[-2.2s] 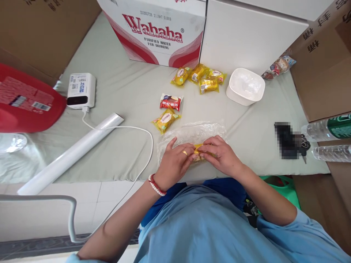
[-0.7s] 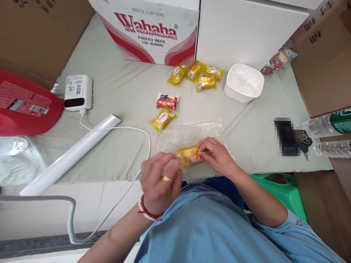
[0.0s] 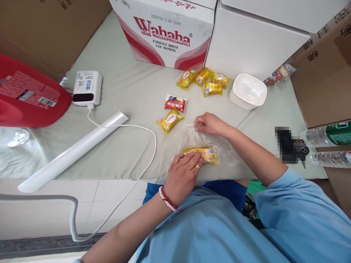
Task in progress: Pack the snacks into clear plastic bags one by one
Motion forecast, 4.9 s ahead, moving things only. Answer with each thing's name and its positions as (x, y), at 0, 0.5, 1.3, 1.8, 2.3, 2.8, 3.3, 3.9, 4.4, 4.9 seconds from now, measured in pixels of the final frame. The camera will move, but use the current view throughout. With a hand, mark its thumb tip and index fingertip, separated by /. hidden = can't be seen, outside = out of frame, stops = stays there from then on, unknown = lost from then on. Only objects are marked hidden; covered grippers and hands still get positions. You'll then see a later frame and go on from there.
yellow snack packet: (200, 155) (193, 153) (196, 155) (195, 156) (196, 157) (194, 156) (193, 156) (190, 156) (196, 152) (198, 155)
clear plastic bag: (204, 148) (189, 152) (199, 154) (197, 157) (196, 159) (194, 159) (193, 159) (198, 154) (205, 150) (206, 156)
left hand: (199, 165)/(205, 158) (199, 165)/(204, 159) (186, 165)/(195, 163) (159, 160)/(163, 158) (186, 155)/(182, 145) (164, 164)/(164, 163) (160, 146)/(157, 142) (182, 162)/(176, 165) (188, 154)/(191, 150) (196, 161)/(201, 160)
right hand: (197, 130)/(195, 126) (203, 154)/(197, 156) (200, 167)/(193, 166) (200, 168)/(187, 165) (198, 171)/(187, 169) (202, 163)/(190, 166) (201, 164)/(189, 166) (200, 164)/(188, 167) (204, 167)/(194, 173) (219, 150)/(220, 136)

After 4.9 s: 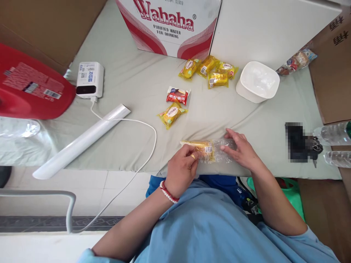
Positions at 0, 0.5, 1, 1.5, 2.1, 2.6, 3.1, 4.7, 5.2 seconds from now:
yellow snack packet: (200, 150) (200, 149) (194, 143) (196, 144) (199, 147) (207, 151) (207, 150) hidden hidden
clear plastic bag: (208, 151) (206, 149) (194, 143) (196, 144) (199, 147) (207, 151) (207, 150) hidden hidden
left hand: (198, 156)/(203, 156) (200, 156)/(204, 154) (194, 158)/(203, 149) (193, 147)/(202, 142) (196, 151)/(189, 149) (207, 168)/(213, 169) (216, 191)/(223, 183) unknown
right hand: (222, 145)/(224, 132) (219, 147)/(221, 149) (202, 144)/(197, 143) (203, 145)/(197, 145) (205, 152)/(202, 147) (219, 155)/(214, 149) (214, 158)/(214, 147) unknown

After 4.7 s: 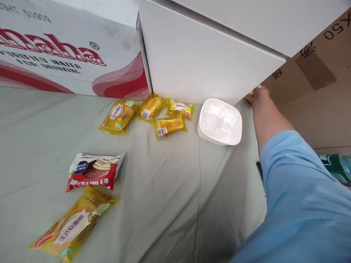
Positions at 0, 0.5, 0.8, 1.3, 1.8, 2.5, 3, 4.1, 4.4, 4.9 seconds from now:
clear plastic bag: hidden hidden hidden (230, 121) (227, 124) (239, 126) outside outside outside outside

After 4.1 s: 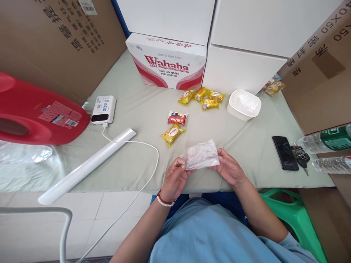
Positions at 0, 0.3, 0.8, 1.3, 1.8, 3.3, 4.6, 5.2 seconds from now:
clear plastic bag: (202, 156) (201, 157) (201, 166) (204, 158) (199, 159) (197, 159) (209, 161) (205, 161)
left hand: (186, 165)/(183, 167) (186, 167)/(183, 168) (182, 158)/(188, 163) (185, 161)/(181, 161) (176, 158)/(173, 158) (172, 159)/(170, 164) (183, 148)/(177, 151) (178, 162)/(168, 168)
right hand: (219, 156)/(215, 154) (215, 161)/(212, 154) (218, 163)/(219, 163) (226, 155)/(226, 156) (226, 155)/(225, 158) (219, 167)/(212, 168) (250, 163)/(243, 161) (216, 137)/(218, 139)

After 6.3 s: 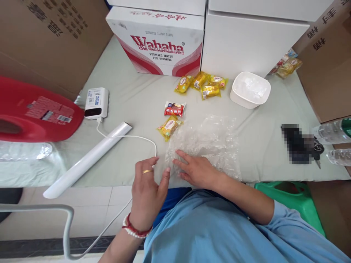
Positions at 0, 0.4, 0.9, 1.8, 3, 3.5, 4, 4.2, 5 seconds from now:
yellow snack packet with barcode: (211, 91) (211, 91) (208, 91) (199, 152) (192, 146) (199, 149) (197, 143) stops
yellow snack packet: (183, 84) (183, 84) (183, 84) (181, 85) (194, 156) (199, 155) stops
left hand: (171, 168)/(164, 159) (186, 147)/(187, 140) (192, 160)/(187, 141) (184, 152)/(185, 139) (184, 152)/(185, 139) (184, 152)/(186, 139) (184, 152)/(186, 139) (184, 152)/(186, 139) (175, 179)/(182, 174)
right hand: (179, 174)/(173, 162) (191, 195)/(183, 184) (211, 97)/(209, 84) (191, 89)/(183, 84) (192, 154)/(190, 139) (205, 156)/(193, 143) (206, 150)/(193, 136) (206, 152)/(193, 139) (222, 178)/(215, 178)

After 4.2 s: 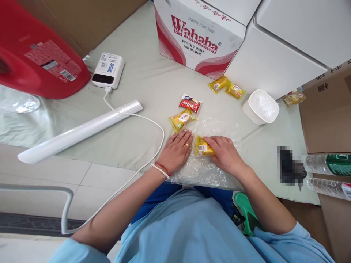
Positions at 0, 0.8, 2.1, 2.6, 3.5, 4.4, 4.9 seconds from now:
clear plastic bag: (207, 153) (205, 152) (213, 137) (215, 139) (212, 139) stops
yellow snack packet with barcode: (204, 146) (208, 144) (214, 142) (219, 142) (212, 145) (214, 143) (215, 145)
yellow snack packet: (207, 155) (208, 157) (213, 147) (218, 149) (212, 150) (220, 152) (216, 152)
left hand: (191, 148)/(195, 136) (180, 172)/(190, 169) (203, 141)/(207, 141) (209, 145)/(211, 145) (208, 148)/(211, 148) (214, 158)/(221, 153) (211, 151)/(215, 147)
right hand: (212, 153)/(203, 137) (227, 181)/(220, 180) (214, 152)/(208, 137) (235, 157)/(231, 157) (221, 151)/(220, 154) (219, 145)/(216, 149) (227, 152)/(230, 153)

